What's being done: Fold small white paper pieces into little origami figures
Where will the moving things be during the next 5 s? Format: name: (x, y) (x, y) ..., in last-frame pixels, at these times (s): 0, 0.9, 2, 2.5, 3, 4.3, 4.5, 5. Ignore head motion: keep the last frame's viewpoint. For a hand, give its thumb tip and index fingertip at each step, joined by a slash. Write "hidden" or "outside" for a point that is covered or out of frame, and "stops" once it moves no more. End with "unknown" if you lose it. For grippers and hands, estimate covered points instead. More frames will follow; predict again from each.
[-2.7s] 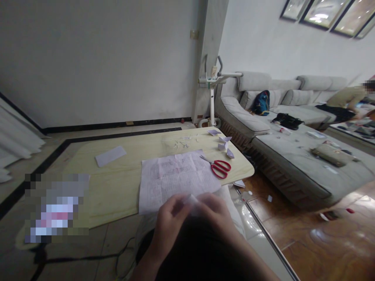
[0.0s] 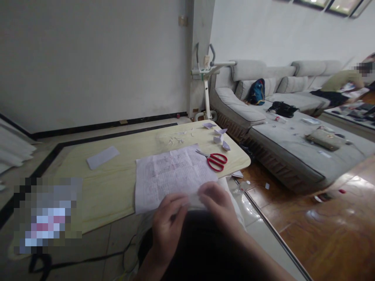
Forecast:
small white folded paper: (193, 201) (192, 210) (192, 212) (191, 213) (190, 214) stops
left hand: (185, 203)/(190, 202) (186, 205)/(191, 207) (187, 204)/(191, 209) (187, 204)/(191, 210) (186, 203)/(190, 209) stops
right hand: (200, 196)/(201, 195) (195, 201)/(197, 207) (196, 202)/(197, 208) (195, 203)/(197, 207) (194, 205)/(195, 207) (190, 203)/(193, 206) (190, 203)/(194, 209) (193, 205)/(196, 212)

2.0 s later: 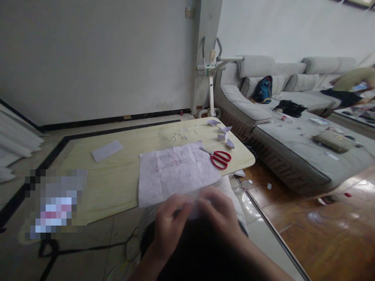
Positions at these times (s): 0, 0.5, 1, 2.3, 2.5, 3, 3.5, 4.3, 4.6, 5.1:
small white folded paper: (195, 208) (195, 209) (193, 210) (191, 209) (191, 209) (192, 209) (193, 209) (190, 204) (187, 201) (191, 196)
left hand: (191, 200)/(195, 206) (190, 200)/(194, 206) (189, 199)/(193, 205) (188, 196)/(190, 205) (188, 196)/(191, 204) (188, 197)/(191, 205) (189, 197)/(192, 204) (186, 192)/(189, 196) (183, 190)/(184, 194) (193, 199)/(190, 214)
right hand: (199, 199)/(200, 204) (199, 199)/(200, 204) (198, 201)/(199, 204) (193, 199)/(196, 202) (193, 199)/(197, 205) (197, 201)/(199, 209) (196, 198)/(200, 212) (193, 197)/(197, 213) (190, 202)/(197, 216) (196, 196)/(196, 211)

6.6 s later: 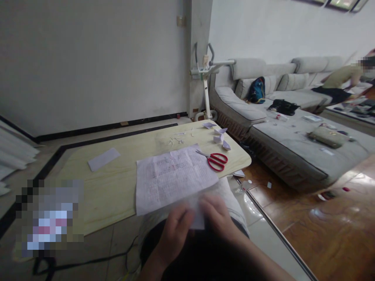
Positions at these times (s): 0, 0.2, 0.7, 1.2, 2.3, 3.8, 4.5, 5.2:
small white folded paper: (197, 215) (196, 213) (193, 207) (195, 200) (193, 199) (193, 201) stops
left hand: (193, 208)/(192, 222) (193, 207)/(193, 221) (189, 203)/(193, 212) (194, 208)/(201, 199) (191, 204)/(193, 196) (189, 197)/(192, 199) (191, 200)/(195, 208) (196, 202)/(199, 204)
right hand: (199, 201)/(205, 215) (199, 200)/(206, 214) (198, 196)/(203, 207) (194, 201)/(200, 202) (196, 201)/(198, 208) (199, 196)/(197, 199) (198, 199)/(200, 204) (199, 197)/(199, 203)

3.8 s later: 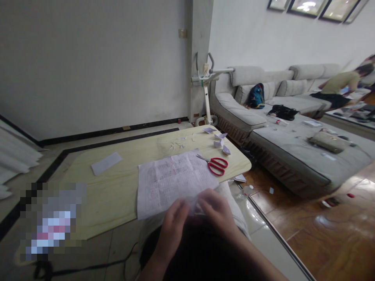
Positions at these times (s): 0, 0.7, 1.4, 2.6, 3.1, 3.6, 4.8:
left hand: (189, 201)/(193, 203) (192, 204)/(195, 212) (196, 207)/(199, 209) (197, 206)/(197, 215) (198, 207)/(199, 217) (199, 207)/(201, 214) (199, 209)/(193, 225)

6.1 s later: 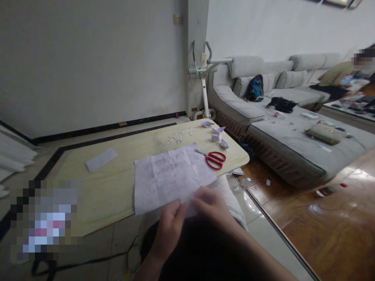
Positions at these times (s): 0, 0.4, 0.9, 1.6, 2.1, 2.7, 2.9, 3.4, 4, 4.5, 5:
small white folded paper: (189, 207) (191, 207) (192, 210) (190, 224) (193, 224) (194, 221) (197, 214) (191, 221) (189, 223) (188, 218) (189, 205)
left hand: (189, 201)/(184, 219) (192, 203)/(189, 221) (193, 203)/(194, 219) (192, 214)/(200, 222) (193, 217)/(197, 240) (191, 220)/(188, 248) (190, 217)/(186, 242) (187, 219)/(185, 244) (184, 219)/(183, 243) (183, 215)/(184, 239) (189, 212)/(191, 198)
right hand: (192, 199)/(194, 204) (192, 199)/(197, 204) (193, 200)/(196, 205) (193, 211)/(197, 218) (193, 210)/(202, 220) (190, 213)/(192, 222) (193, 208)/(192, 216) (192, 210)/(196, 224) (192, 210)/(203, 227) (191, 214)/(192, 226) (193, 203)/(192, 214)

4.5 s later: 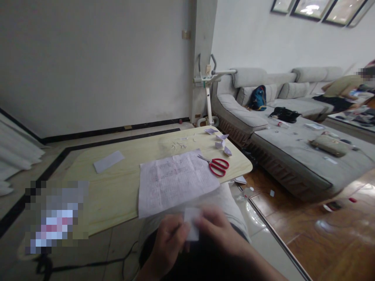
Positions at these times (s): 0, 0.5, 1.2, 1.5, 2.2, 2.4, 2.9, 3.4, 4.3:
small white folded paper: (192, 223) (193, 210) (193, 213) (191, 216) (190, 218) (190, 218) (187, 214) (191, 208) (193, 211)
left hand: (187, 220)/(187, 245) (192, 217)/(195, 203) (190, 210)/(193, 214) (185, 210)/(190, 216) (185, 210)/(189, 223) (184, 211)/(187, 224) (180, 204)/(185, 214) (190, 206)/(193, 205) (199, 214)/(202, 217)
right hand: (195, 218)/(196, 231) (197, 209)/(195, 219) (197, 209)/(199, 214) (195, 214)/(195, 218) (197, 215)/(195, 219) (197, 214)/(194, 219) (195, 219)/(184, 213) (197, 211)/(191, 206) (194, 206)/(198, 209)

